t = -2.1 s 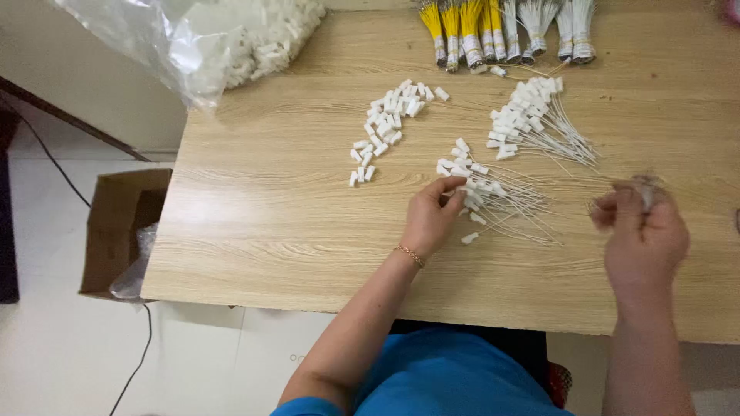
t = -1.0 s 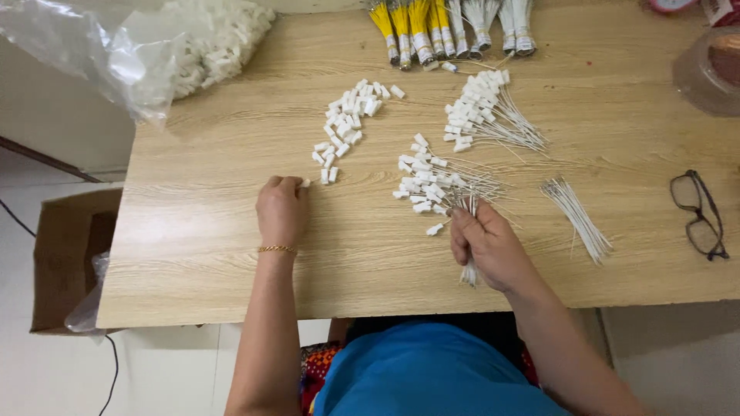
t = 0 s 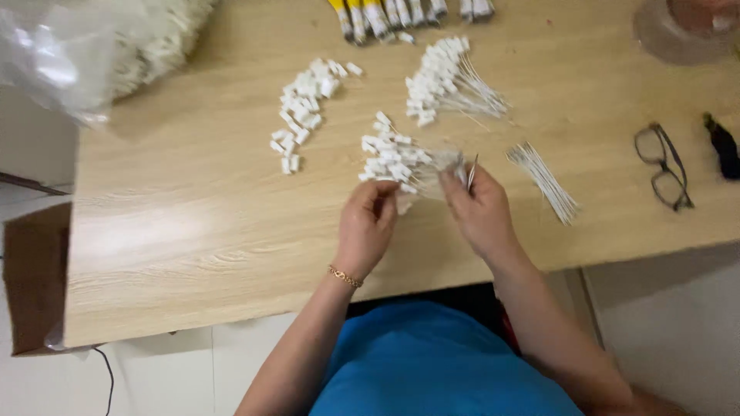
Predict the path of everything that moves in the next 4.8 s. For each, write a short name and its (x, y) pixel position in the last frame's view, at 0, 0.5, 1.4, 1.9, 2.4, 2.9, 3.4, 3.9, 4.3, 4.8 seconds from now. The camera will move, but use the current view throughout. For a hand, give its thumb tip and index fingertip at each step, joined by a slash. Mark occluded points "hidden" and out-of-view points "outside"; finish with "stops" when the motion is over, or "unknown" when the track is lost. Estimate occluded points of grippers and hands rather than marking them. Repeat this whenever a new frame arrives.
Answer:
handful of thin white wires: (465, 174) (620, 183) (725, 228) (479, 201) (439, 195) (384, 193) (415, 207) (454, 186) (444, 185) (453, 190)
left hand: (392, 196)/(395, 187) (473, 240)/(478, 223) (565, 256)/(581, 251) (405, 182)/(406, 179) (401, 177)/(399, 185) (372, 178)/(368, 173) (399, 191)/(394, 183) (413, 175)/(415, 178) (406, 169)/(409, 176) (401, 168)/(403, 176)
right hand: (443, 175)/(447, 186) (595, 174)/(594, 185) (697, 214)/(684, 212) (458, 199)/(461, 199) (425, 197)/(434, 189) (386, 201)/(400, 186) (420, 211)/(423, 194) (449, 191)/(451, 200) (434, 193)/(436, 190) (438, 193)/(443, 194)

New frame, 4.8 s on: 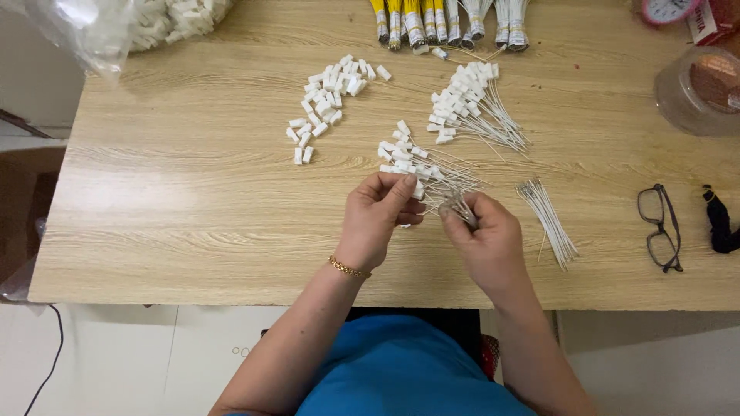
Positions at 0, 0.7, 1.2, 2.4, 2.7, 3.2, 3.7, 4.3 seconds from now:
handful of thin white wires: (461, 209) (464, 211) (460, 212) (534, 184) (460, 198) (465, 208) stops
small white plastic connector: (298, 156) (298, 156) (298, 156) hidden hidden (426, 205) (425, 205) (416, 198)
left hand: (412, 177)/(411, 185) (414, 178)/(411, 191) (422, 185)/(420, 191) (308, 152)/(297, 133) (307, 164)/(303, 154) (424, 213)/(428, 196) (421, 202)/(424, 200) (421, 199)/(417, 181)
right hand: (445, 209)/(450, 211) (452, 207)/(457, 209) (445, 209)/(450, 209) (512, 171)/(510, 191) (446, 200)/(448, 201) (441, 210)/(446, 209) (434, 206)/(437, 206) (443, 208)/(444, 211)

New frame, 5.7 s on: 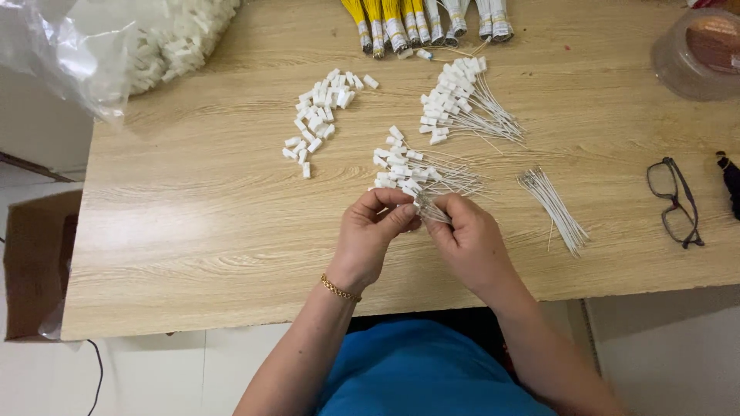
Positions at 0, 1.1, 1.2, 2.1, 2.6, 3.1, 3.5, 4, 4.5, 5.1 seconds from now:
handful of thin white wires: (432, 210) (509, 184) (502, 188) (440, 209) (449, 204) (448, 211) (444, 216) (432, 226) (447, 219) (443, 219)
small white plastic connector: (306, 170) (306, 170) (305, 170) (369, 190) (415, 205) (404, 196) (409, 203) (418, 209) stops
left hand: (411, 209)/(408, 200) (309, 175)/(295, 162) (309, 174)/(299, 164) (421, 209)/(422, 203) (414, 209)/(415, 194) (395, 194)/(404, 185) (395, 195)/(401, 202) (406, 199)/(408, 207) (407, 197)/(412, 208) (406, 197)/(406, 208)
right hand: (430, 214)/(429, 213) (497, 187)/(498, 195) (488, 187)/(488, 197) (433, 213)/(434, 216) (433, 209)/(435, 211) (432, 211)/(431, 209) (437, 217)/(442, 212) (425, 225)/(433, 219) (437, 215)/(447, 213) (432, 217)/(437, 214)

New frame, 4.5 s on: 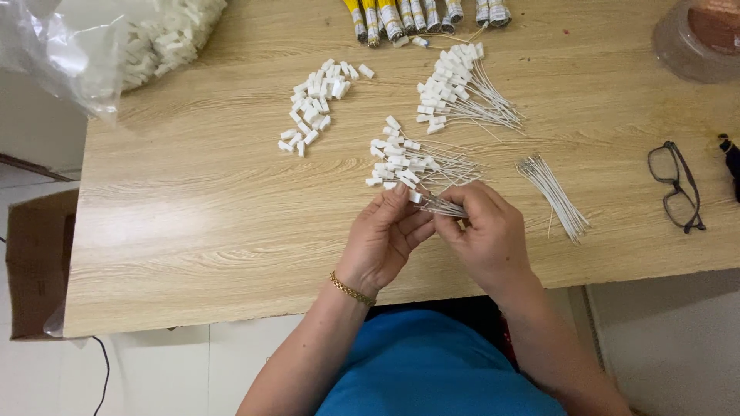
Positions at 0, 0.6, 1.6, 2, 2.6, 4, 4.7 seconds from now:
small white plastic connector: (301, 149) (301, 149) (301, 149) (301, 149) (301, 149) (364, 184) (397, 192)
left hand: (405, 186)/(411, 197) (404, 187)/(404, 198) (401, 179)/(408, 192) (399, 179)/(410, 191) (410, 185)/(405, 197) (368, 200)/(366, 175) (385, 181)/(393, 188)
right hand: (436, 204)/(445, 202) (430, 206)/(435, 203) (440, 211)/(444, 207) (439, 207)/(448, 203) (431, 204)/(434, 200) (427, 204)/(429, 198) (426, 202)/(425, 204)

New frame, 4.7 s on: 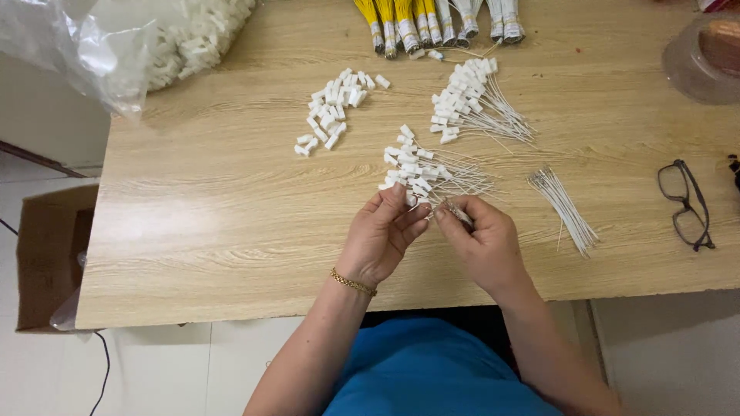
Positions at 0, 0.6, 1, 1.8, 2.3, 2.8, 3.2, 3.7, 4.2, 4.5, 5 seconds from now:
handful of thin white wires: (457, 213) (456, 211) (447, 204) (433, 190) (500, 171) (451, 201) (451, 204) (454, 203) (465, 203) stops
small white plastic connector: (410, 199) (425, 202) (430, 204) hidden hidden hidden hidden hidden hidden hidden hidden
small white plastic connector: (301, 150) (301, 150) (301, 150) (301, 150) (293, 163) (430, 203) (426, 195) (424, 196) stops
left hand: (399, 187)/(406, 195) (413, 191)/(411, 203) (421, 192)/(416, 202) (311, 150)/(285, 139) (298, 169)/(292, 149) (427, 204)/(428, 193) (421, 196)/(423, 196) (424, 197)/(426, 198) (413, 198)/(423, 185) (408, 192)/(420, 188) (413, 189)/(424, 192)
right hand: (439, 209)/(438, 211) (435, 210)/(439, 213) (443, 211)/(440, 212) (425, 188)/(422, 197) (485, 176)/(481, 161) (440, 200)/(438, 207) (440, 204)/(439, 208) (435, 200)/(437, 203) (446, 201)/(445, 212) (448, 204)/(448, 214) (445, 208)/(448, 213)

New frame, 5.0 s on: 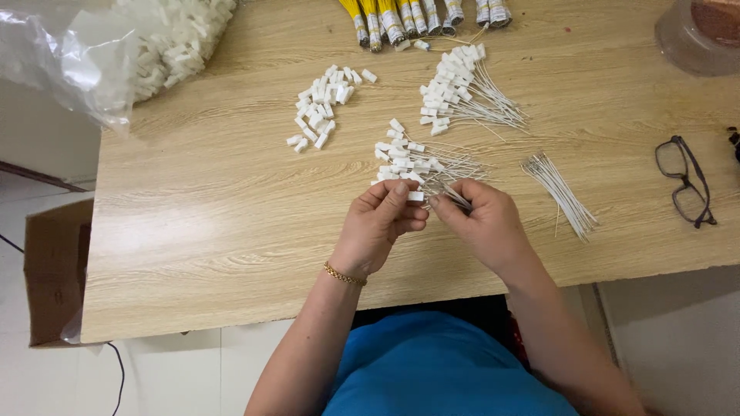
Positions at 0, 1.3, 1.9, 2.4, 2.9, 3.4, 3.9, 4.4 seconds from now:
handful of thin white wires: (456, 198) (446, 179) (450, 182) (439, 203) (434, 204) (439, 199) (447, 196) (447, 196)
small white plastic connector: (301, 146) hidden (318, 152) (406, 199) hidden hidden hidden (410, 192)
left hand: (403, 185)/(415, 187) (306, 147)/(298, 135) (321, 161)/(322, 153) (410, 201)/(406, 191) (408, 200)/(408, 202) (415, 200)/(417, 197) (413, 200)/(415, 193) (409, 198)/(411, 182)
right hand: (436, 202)/(440, 207) (443, 182)/(434, 181) (449, 183)/(444, 181) (429, 203)/(427, 197) (422, 207)/(420, 204) (420, 202)/(420, 200) (430, 196)/(429, 197) (428, 197)/(429, 198)

